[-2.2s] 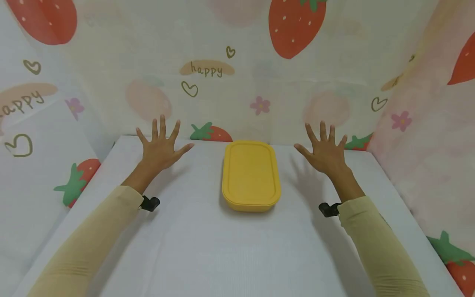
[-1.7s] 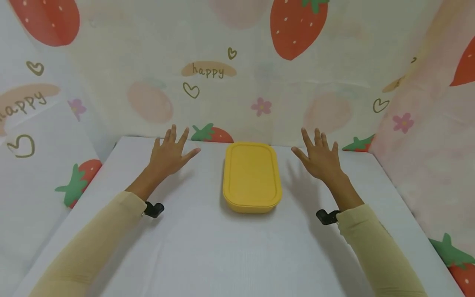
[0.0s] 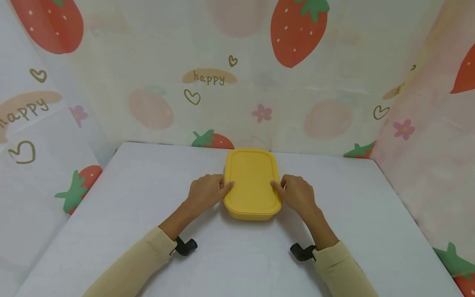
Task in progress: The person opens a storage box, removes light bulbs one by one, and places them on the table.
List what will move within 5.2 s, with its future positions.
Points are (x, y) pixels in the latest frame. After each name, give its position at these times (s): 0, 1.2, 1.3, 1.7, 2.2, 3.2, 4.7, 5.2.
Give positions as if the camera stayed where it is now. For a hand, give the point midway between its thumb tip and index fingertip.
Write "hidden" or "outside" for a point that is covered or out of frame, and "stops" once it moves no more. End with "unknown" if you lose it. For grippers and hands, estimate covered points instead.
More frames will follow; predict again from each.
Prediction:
yellow plastic lid: (252, 181) (250, 176) (248, 174) (232, 169) (210, 169) (186, 178) (174, 185) (173, 190)
left hand: (224, 185) (220, 181) (218, 180) (203, 176) (181, 176) (162, 186) (151, 188) (151, 195)
right hand: (271, 184) (270, 178) (268, 177) (254, 173) (232, 176) (210, 182) (197, 188) (196, 194)

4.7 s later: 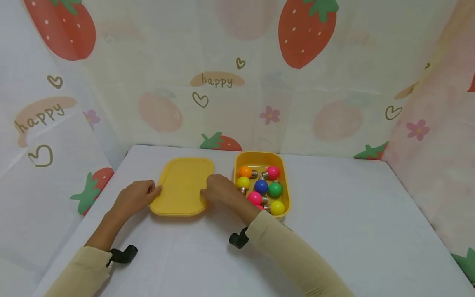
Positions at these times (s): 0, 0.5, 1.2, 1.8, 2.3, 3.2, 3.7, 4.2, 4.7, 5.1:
left hand: (160, 190) (160, 196) (160, 193) (182, 180) (203, 181) (225, 178) (234, 171) (239, 170) stops
right hand: (205, 190) (204, 195) (201, 193) (216, 181) (243, 184) (267, 181) (261, 181) (256, 183) stops

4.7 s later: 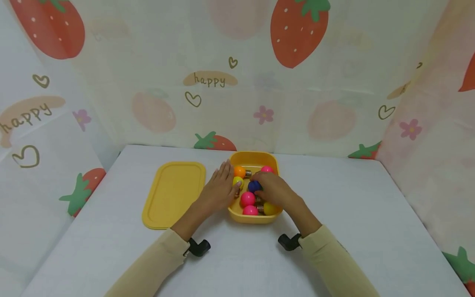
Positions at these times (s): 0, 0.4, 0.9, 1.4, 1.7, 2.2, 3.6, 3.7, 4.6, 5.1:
blue light bulb: (254, 186) (253, 187) (253, 187) (253, 185) (255, 182) (264, 178) (297, 173) (297, 174) (299, 182) (299, 182)
right hand: (249, 186) (249, 186) (248, 186) (248, 185) (249, 183) (259, 179) (288, 172) (289, 173) (290, 179) (290, 179)

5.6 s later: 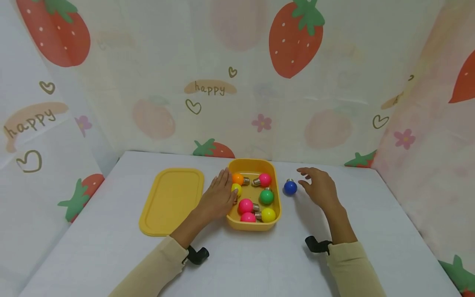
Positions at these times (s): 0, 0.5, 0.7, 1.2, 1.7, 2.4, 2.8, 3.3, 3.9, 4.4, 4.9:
orange light bulb: (238, 179) (238, 179) (238, 179) (238, 179) (238, 179) (238, 179) (237, 177) (236, 177) (238, 170) (246, 164) (252, 161)
right hand: (291, 175) (279, 172) (270, 171) (254, 173) (243, 171) (238, 176) (236, 177) (235, 177) (236, 170) (243, 165) (250, 163)

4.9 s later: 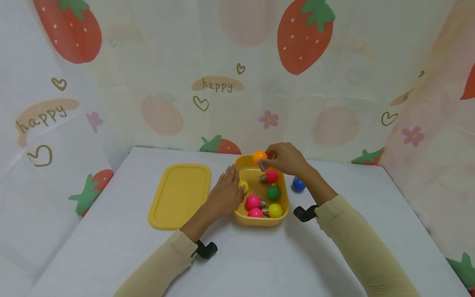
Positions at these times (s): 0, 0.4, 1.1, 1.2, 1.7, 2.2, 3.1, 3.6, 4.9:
orange light bulb: (260, 158) (271, 158) (286, 163) (289, 163) (303, 166) (312, 169) (317, 178) (317, 184) (316, 184)
right hand: (257, 160) (268, 160) (282, 163) (284, 164) (297, 166) (306, 168) (311, 176) (311, 183) (311, 182)

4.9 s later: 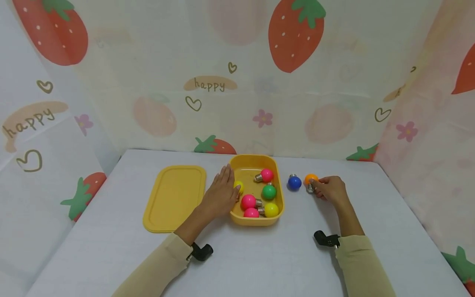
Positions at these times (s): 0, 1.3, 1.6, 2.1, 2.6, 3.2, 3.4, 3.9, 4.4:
right hand: (307, 180) (289, 167) (274, 170) (253, 173) (242, 178) (237, 182) (236, 183) (235, 184) (239, 181)

